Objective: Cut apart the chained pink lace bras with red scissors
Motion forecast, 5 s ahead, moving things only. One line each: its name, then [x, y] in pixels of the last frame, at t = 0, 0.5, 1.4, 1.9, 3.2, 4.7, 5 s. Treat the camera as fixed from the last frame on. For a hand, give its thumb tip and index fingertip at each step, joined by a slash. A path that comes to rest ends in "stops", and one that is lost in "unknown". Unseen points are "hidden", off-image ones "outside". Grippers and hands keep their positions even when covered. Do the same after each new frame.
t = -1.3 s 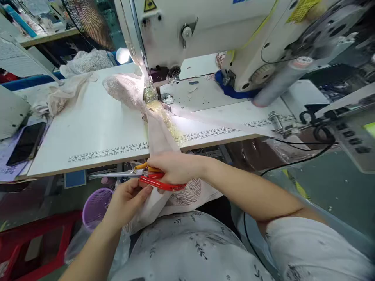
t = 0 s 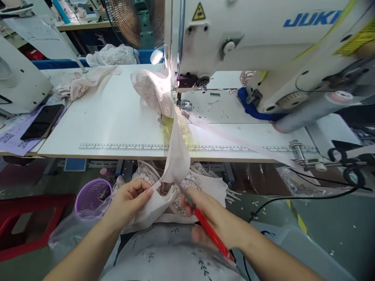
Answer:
red and orange handled scissors: [198, 214] [175, 214] [185, 213] [249, 203] [192, 213] [204, 216] [206, 198]
pink lace bra: [173, 199] [168, 197] [164, 201] [168, 198] [170, 199] hidden hidden
left hand: [154, 190]/[151, 197] [157, 195]/[149, 200] [164, 218]/[164, 208] [146, 207]/[147, 208] [128, 214]/[119, 226] unknown
right hand: [183, 229]/[194, 214] [172, 229]/[184, 222] [167, 221]/[181, 216] [228, 199]/[232, 204] [189, 215]/[205, 218] [193, 225]/[199, 211] unknown

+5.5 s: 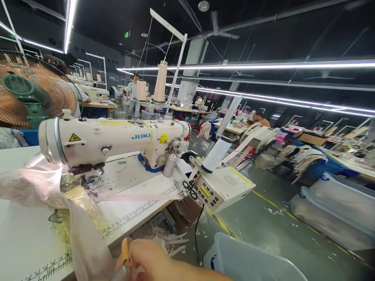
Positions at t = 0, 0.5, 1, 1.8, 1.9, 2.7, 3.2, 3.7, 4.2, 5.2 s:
red and orange handled scissors: [124, 262] [152, 230] [138, 268] outside outside outside outside [169, 210] outside outside
right hand: outside/[127, 280] [139, 240]/[141, 232] outside outside outside outside outside [168, 193]/[170, 215] outside outside

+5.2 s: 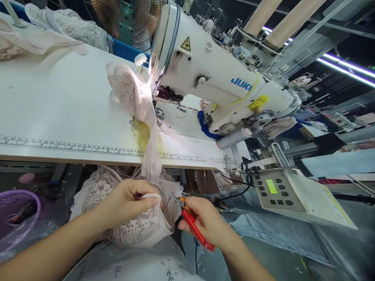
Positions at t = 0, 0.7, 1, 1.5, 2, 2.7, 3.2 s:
red and orange handled scissors: [186, 213] [164, 217] [167, 227] [170, 228] [171, 224] [179, 219] [185, 213]
pink lace bra: [126, 211] [128, 210] [132, 214] [135, 213] [134, 213] [131, 212] [132, 209]
left hand: [158, 200]/[160, 209] [131, 201]/[132, 207] [132, 214]/[129, 220] [138, 211]/[130, 222] [145, 213]/[147, 211] [148, 217]/[150, 223] [145, 215]/[143, 226]
right hand: [173, 226]/[192, 220] [146, 218]/[163, 217] [150, 226]/[167, 227] [152, 230]/[164, 228] [154, 226]/[160, 225] [164, 232]/[177, 222] [178, 224]/[200, 218]

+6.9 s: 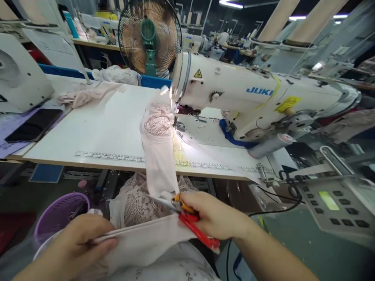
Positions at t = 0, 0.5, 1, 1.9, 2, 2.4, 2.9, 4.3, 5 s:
red and orange handled scissors: [183, 212] [165, 184] [162, 178] [159, 177] [159, 176] [183, 182] [176, 221] [226, 206] [176, 218]
pink lace bra: [146, 234] [171, 214] [179, 212] [182, 211] [182, 211] [176, 212] [172, 207] [168, 211] [164, 215]
left hand: [118, 232]/[114, 243] [143, 205]/[148, 201] [159, 196]/[154, 201] [160, 194]/[155, 195] [161, 194]/[159, 192] [157, 193]/[158, 198] [161, 197]/[158, 206] [146, 213]/[147, 216] [129, 207]/[137, 207]
right hand: [187, 218]/[196, 213] [178, 194]/[182, 189] [172, 190]/[179, 185] [172, 188]/[178, 182] [172, 188]/[179, 182] [174, 192]/[181, 185] [170, 238]/[185, 229] [216, 203]/[228, 213] [179, 223]/[193, 218]

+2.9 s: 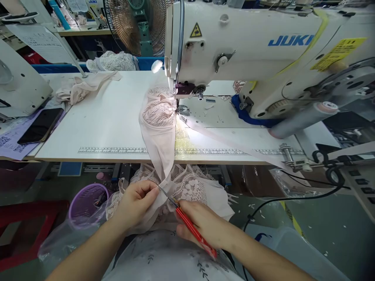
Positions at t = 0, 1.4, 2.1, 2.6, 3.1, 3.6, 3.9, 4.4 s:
red and orange handled scissors: [180, 212] [238, 196] [179, 210] [185, 212] [199, 212] [185, 180] [185, 174] [186, 201]
pink lace bra: [170, 201] [170, 204] [164, 210] [165, 210] [153, 225] [161, 218] [156, 218] [152, 218]
left hand: [161, 190]/[159, 199] [149, 205]/[151, 208] [130, 200]/[139, 200] [127, 196]/[136, 199] [143, 193]/[144, 169] [164, 193]/[165, 174] [170, 193]/[162, 203] [167, 190]/[162, 198]
right hand: [174, 229]/[190, 221] [225, 194]/[239, 204] [183, 215]/[198, 210] [185, 217]/[203, 215] [191, 214]/[208, 214] [161, 191]/[170, 183] [169, 191]/[174, 181] [186, 227]/[198, 207]

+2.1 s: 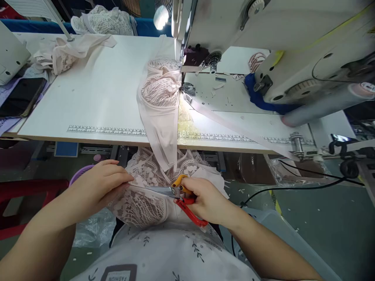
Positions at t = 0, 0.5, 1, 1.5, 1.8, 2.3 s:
red and orange handled scissors: [177, 195] [183, 197] [198, 197] [187, 165] [188, 159] [185, 187]
pink lace bra: [161, 195] [162, 195] [149, 212] [159, 205] [153, 204] [148, 203]
left hand: [125, 184]/[135, 184] [122, 180]/[131, 184] [138, 178]/[140, 152] [162, 179]/[164, 159] [169, 179]/[160, 188] [166, 176]/[160, 183]
right hand: [181, 200]/[197, 196] [183, 202]/[202, 201] [189, 199]/[207, 200] [160, 177]/[169, 169] [168, 177]/[174, 167] [186, 215]/[197, 193]

